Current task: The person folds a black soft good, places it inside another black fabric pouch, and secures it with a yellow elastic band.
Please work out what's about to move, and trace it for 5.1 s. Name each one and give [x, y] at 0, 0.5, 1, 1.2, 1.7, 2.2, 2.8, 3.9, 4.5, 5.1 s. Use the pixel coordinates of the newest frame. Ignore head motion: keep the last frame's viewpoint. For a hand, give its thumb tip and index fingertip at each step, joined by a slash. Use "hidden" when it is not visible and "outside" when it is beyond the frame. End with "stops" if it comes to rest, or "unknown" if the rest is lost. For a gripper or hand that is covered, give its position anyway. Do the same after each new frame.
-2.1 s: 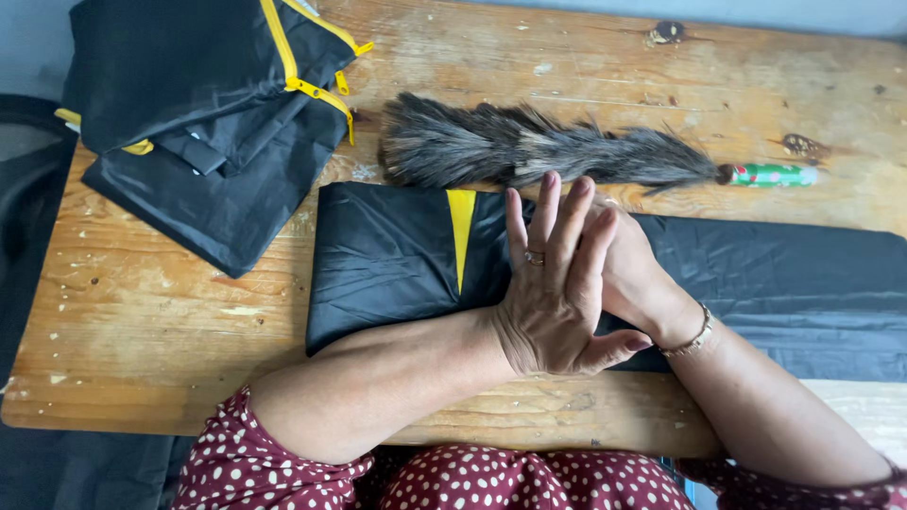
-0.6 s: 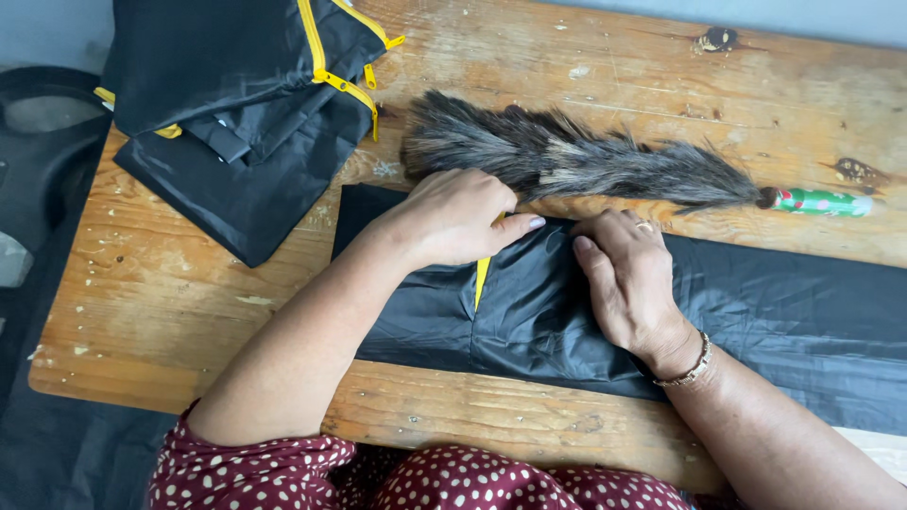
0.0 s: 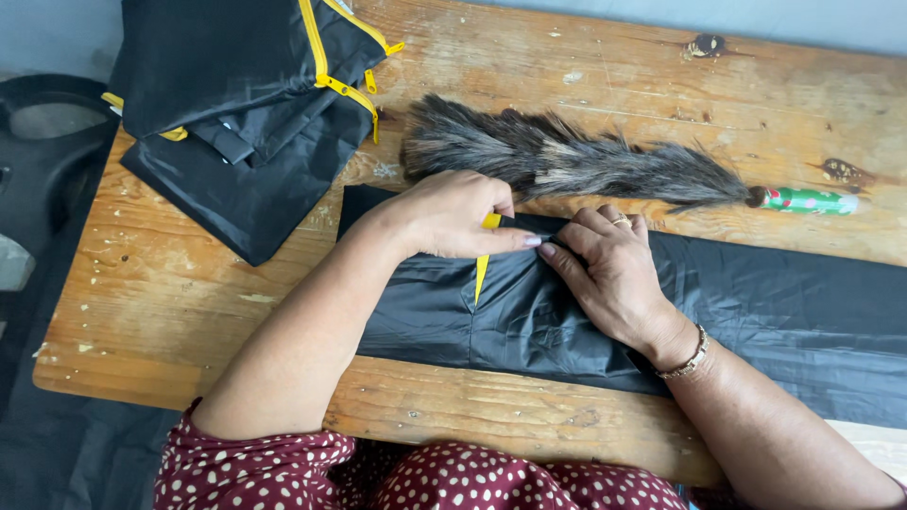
black folded raincoat with yellow stripe: [652, 315] [646, 311] [643, 314] [645, 315] [645, 312] [612, 306] [603, 293] [630, 280] [629, 298] [625, 301]
left hand: [533, 237]/[502, 228] [528, 245]/[489, 234] [535, 245]/[488, 235] [533, 239]/[490, 227] [673, 280]/[644, 228] [597, 252]/[564, 231] [603, 329]/[643, 271] [625, 337]/[650, 294] [641, 335]/[665, 276] [621, 267]/[608, 203]
right hand: [543, 249]/[562, 258] [525, 322]/[564, 222] [591, 336]/[610, 259] [592, 337]/[611, 261] [638, 327]/[655, 286] [628, 363]/[647, 357] [642, 340]/[655, 340] [627, 365]/[660, 345] [641, 308]/[665, 231] [584, 363]/[612, 274]

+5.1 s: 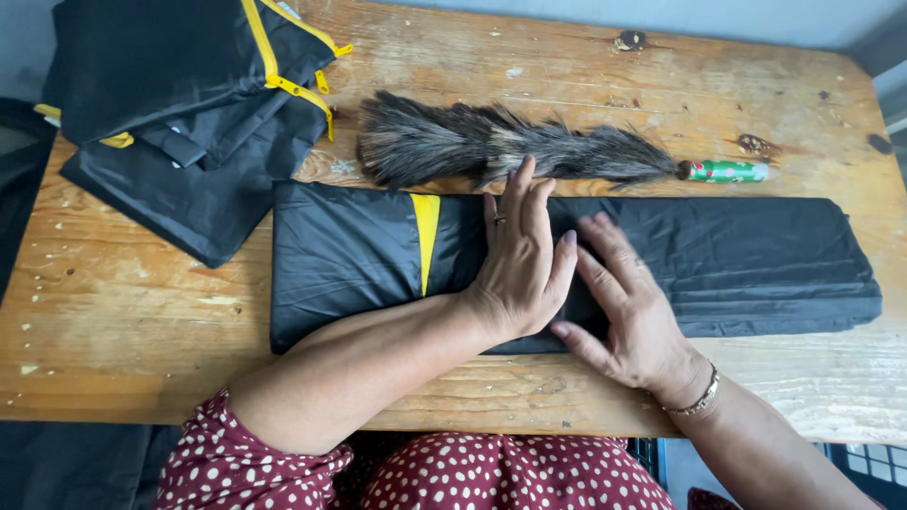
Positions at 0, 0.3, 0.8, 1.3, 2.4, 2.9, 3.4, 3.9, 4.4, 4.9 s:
black folded raincoat with yellow stripe: [578, 269] [582, 272] [583, 266] [589, 266] [592, 269] [559, 295] [502, 294] [506, 301] [465, 301] [440, 312]
left hand: [572, 239]/[554, 181] [570, 217]/[549, 170] [572, 307]/[543, 203] [577, 287]/[557, 211] [571, 273]/[571, 230] [543, 296]/[545, 256] [521, 287]/[533, 217] [528, 305]/[542, 243] [524, 288]/[488, 269] [542, 346]/[539, 246]
right hand: [546, 331]/[564, 245] [557, 291]/[551, 258] [562, 290]/[554, 255] [637, 241]/[638, 220] [670, 325]/[639, 274] [545, 326]/[565, 248] [539, 286]/[563, 221] [577, 299]/[610, 226] [570, 266]/[628, 202] [618, 265]/[661, 203]

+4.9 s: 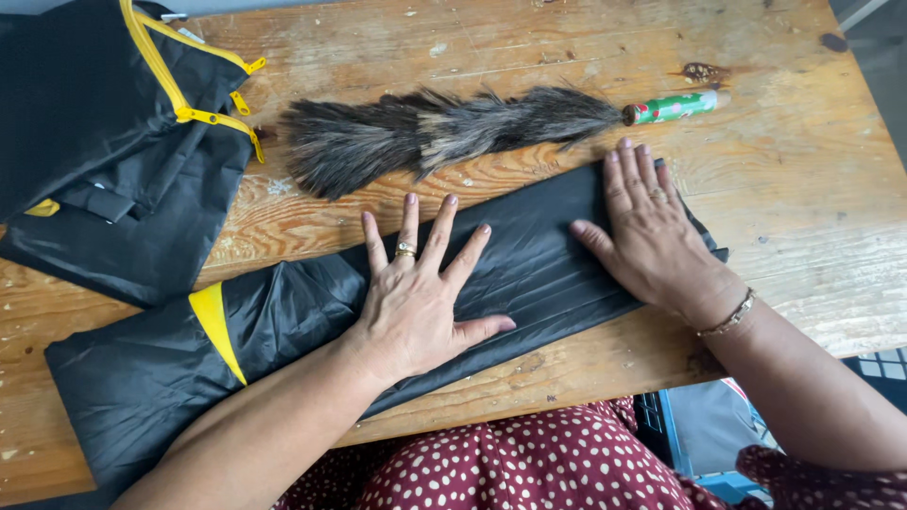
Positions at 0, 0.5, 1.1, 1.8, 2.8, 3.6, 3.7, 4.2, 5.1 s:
black folded raincoat with yellow stripe: [404, 312] [411, 312] [416, 306] [412, 308] [407, 305] [399, 300] [394, 298] [326, 349] [332, 342]
left hand: [510, 325]/[488, 225] [506, 335]/[482, 309] [493, 305]/[481, 305] [509, 338]/[497, 322] [509, 333]/[517, 312] [514, 326]/[513, 320] [490, 282]/[513, 310] [452, 234]/[464, 218] [412, 166]/[462, 198]
right hand: [575, 227]/[608, 153] [586, 330]/[549, 278] [517, 353]/[524, 333] [534, 325]/[573, 303] [604, 220]/[672, 145] [649, 228]/[650, 198] [612, 245]/[620, 200] [386, 339]/[376, 311] [500, 366]/[478, 254]

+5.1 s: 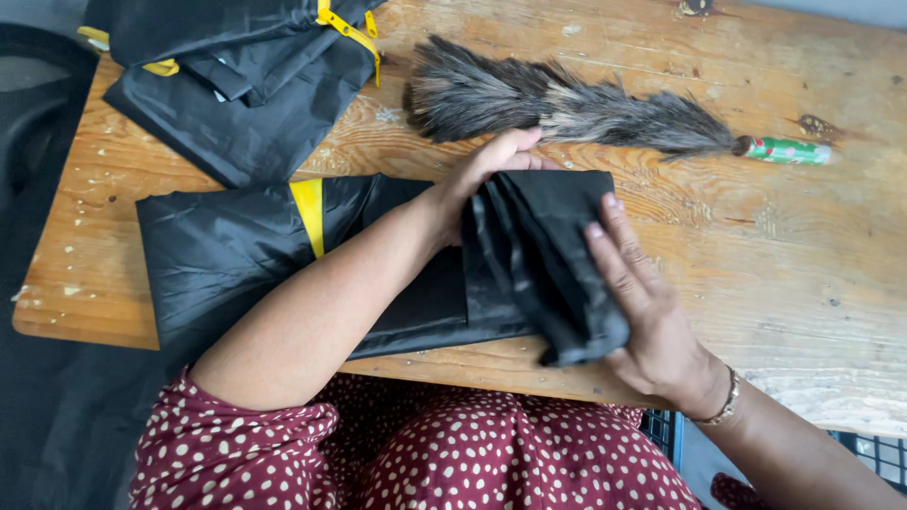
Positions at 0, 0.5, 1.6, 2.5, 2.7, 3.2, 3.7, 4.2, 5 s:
black folded raincoat with yellow stripe: [414, 276] [473, 265] [515, 249] [445, 262] [435, 265] [406, 266] [408, 263] [409, 260] [478, 253]
left hand: [536, 132]/[569, 178] [554, 216]/[563, 179] [615, 296]/[624, 274] [543, 90]/[592, 121] [548, 99]/[591, 127] [564, 132]/[507, 160] [487, 206]/[457, 190] [450, 170]/[462, 160] [538, 270]/[516, 195]
right hand: [591, 340]/[596, 229] [687, 233]/[720, 186] [718, 269]/[703, 252] [571, 317]/[566, 256] [549, 305]/[524, 247] [533, 296]/[480, 247] [500, 363]/[493, 253] [483, 291]/[489, 201] [561, 289]/[566, 197]

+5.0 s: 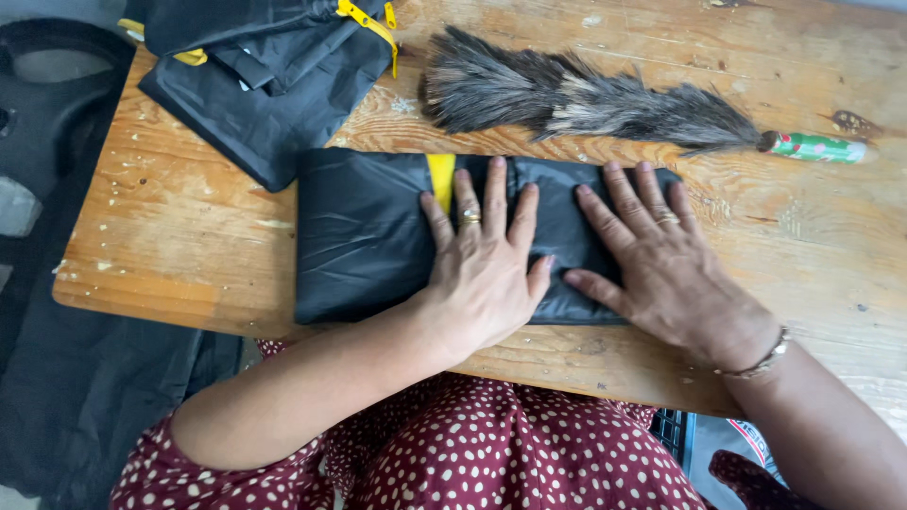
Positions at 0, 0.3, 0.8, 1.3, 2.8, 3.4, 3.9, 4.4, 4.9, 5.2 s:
black folded raincoat with yellow stripe: [489, 241] [574, 256] [605, 257] [605, 261] [598, 261] [598, 255] [590, 258] [604, 253] [607, 231] [612, 225]
left hand: [550, 260]/[529, 184] [617, 266]/[610, 205] [567, 231]/[571, 186] [568, 251]/[648, 199] [601, 263]/[610, 211] [595, 265]/[604, 208] [607, 283]/[598, 203] [605, 266]/[589, 199] [592, 240]/[568, 197] [597, 241]/[570, 196]
right hand: [571, 280]/[580, 187] [649, 289]/[669, 190] [588, 297]/[612, 208] [573, 299]/[598, 221] [665, 245]/[727, 171] [597, 296]/[643, 204] [720, 256]/[814, 167] [782, 240]/[799, 226] [824, 237]/[779, 156] [709, 257]/[697, 208]

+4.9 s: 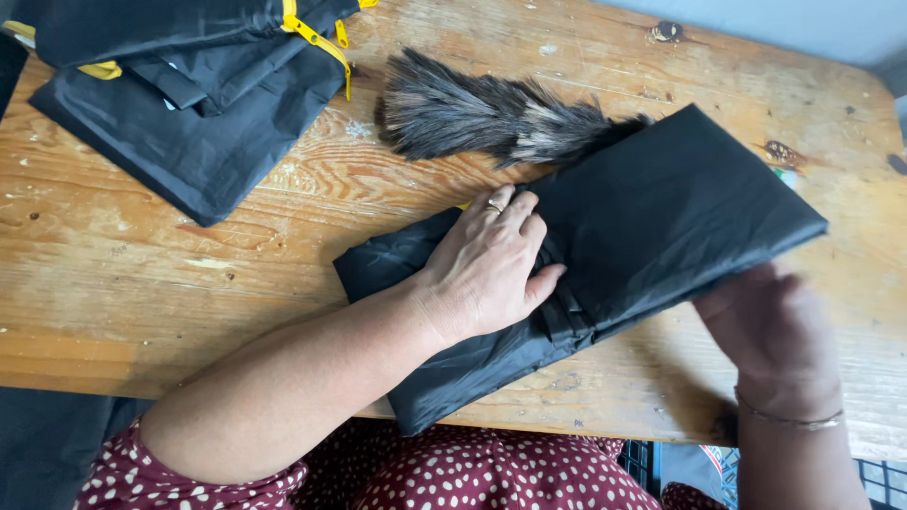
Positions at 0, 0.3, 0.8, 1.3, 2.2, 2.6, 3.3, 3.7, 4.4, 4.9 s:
black folded raincoat with yellow stripe: [574, 262] [580, 257] [595, 250] [564, 277] [520, 290] [530, 274] [576, 272] [605, 217] [636, 238] [580, 276]
left hand: [560, 271]/[534, 227] [565, 273]/[536, 227] [582, 275]/[549, 229] [527, 251]/[538, 224] [491, 151]/[429, 235] [519, 234]/[436, 174] [535, 269]/[544, 144] [520, 272]/[545, 128] [559, 303]/[577, 198] [565, 208]/[527, 174]
right hand: [781, 270]/[728, 188] [678, 291]/[660, 239] [603, 300]/[623, 259] [622, 285]/[626, 271] [566, 348]/[553, 295] [591, 341]/[562, 292] [639, 306]/[622, 240] [623, 271]/[633, 185] [641, 290]/[724, 202] [661, 257]/[690, 251]

